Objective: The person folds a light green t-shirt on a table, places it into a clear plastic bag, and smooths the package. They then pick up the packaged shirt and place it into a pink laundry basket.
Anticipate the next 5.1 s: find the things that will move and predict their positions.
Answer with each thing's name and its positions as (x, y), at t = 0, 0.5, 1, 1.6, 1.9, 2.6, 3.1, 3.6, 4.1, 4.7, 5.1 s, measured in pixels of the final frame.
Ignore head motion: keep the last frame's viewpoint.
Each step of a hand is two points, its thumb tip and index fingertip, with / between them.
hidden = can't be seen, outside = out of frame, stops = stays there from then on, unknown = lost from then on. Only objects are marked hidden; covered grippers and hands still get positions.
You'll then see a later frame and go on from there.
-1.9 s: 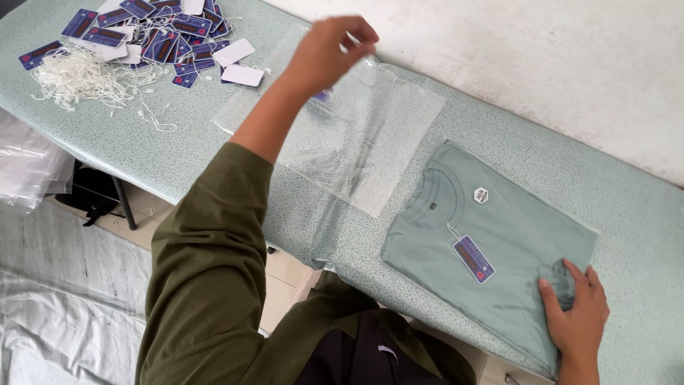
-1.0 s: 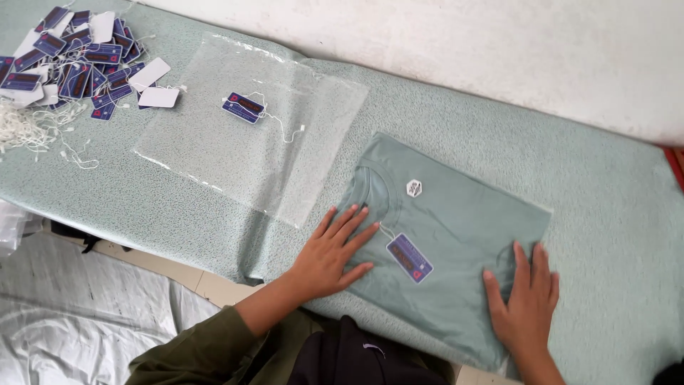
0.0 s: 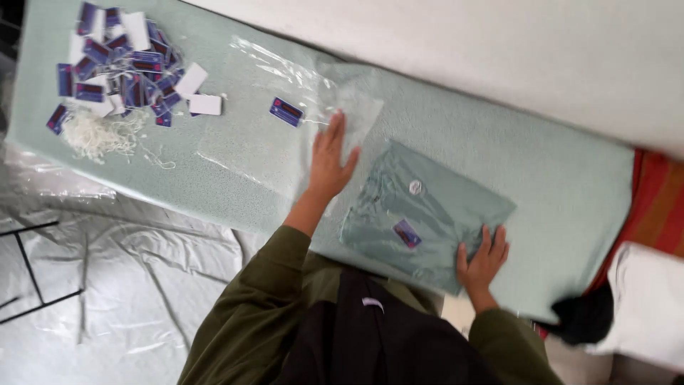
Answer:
light green t-shirt in clear plastic bag: (425, 217) (426, 218) (427, 214) (430, 218) (428, 215) (430, 217) (430, 222) (422, 237) (260, 238) outside outside
purple hang tag with string: (285, 111) (285, 111) (285, 111) (300, 118) (364, 126) (359, 122) (357, 122) (357, 122) hidden hidden hidden
left hand: (357, 145)/(343, 114) (314, 110)/(326, 101) (191, 86)/(174, 67) (294, 121)/(289, 111) (358, 123)/(357, 114) (377, 155)/(373, 123) (359, 227)/(354, 200) (380, 231)/(365, 208) (115, 298)/(155, 228) outside outside
right hand: (459, 241)/(485, 224) (458, 242)/(483, 224) (464, 241)/(487, 223) (461, 242)/(486, 224) (462, 240)/(486, 222) (467, 240)/(490, 221) (475, 247)/(510, 239) (475, 249)/(488, 245) (385, 219)/(380, 202) outside outside

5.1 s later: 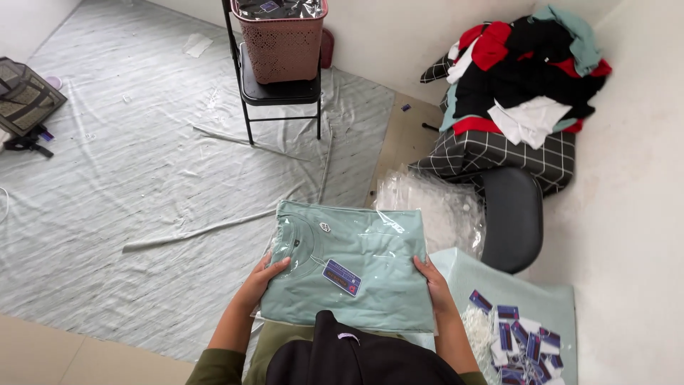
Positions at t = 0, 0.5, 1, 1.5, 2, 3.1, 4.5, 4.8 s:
light green t-shirt in clear plastic bag: (348, 265) (360, 155) (304, 69) outside outside outside stops
left hand: (286, 261)/(289, 255) (322, 134)/(321, 132) (265, 54)/(261, 55) outside outside (256, 11)/outside (262, 29)/(255, 31) (259, 31)/(257, 29)
right hand: (420, 262)/(416, 247) (412, 164)/(407, 163) (355, 69)/(352, 70) outside outside (311, 6)/outside (315, 21)/(316, 23) (310, 20)/(308, 21)

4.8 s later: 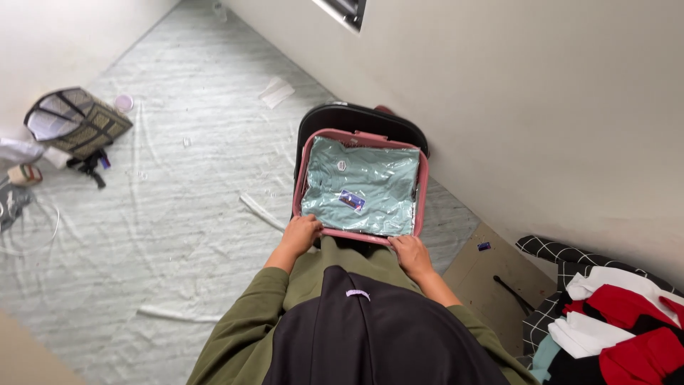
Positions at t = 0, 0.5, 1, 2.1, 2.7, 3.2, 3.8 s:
left hand: (322, 235)/(320, 230) (309, 238)/(324, 229) (306, 304)/(322, 305) outside outside outside outside
right hand: (390, 247)/(389, 240) (368, 298)/(375, 286) outside outside outside outside outside

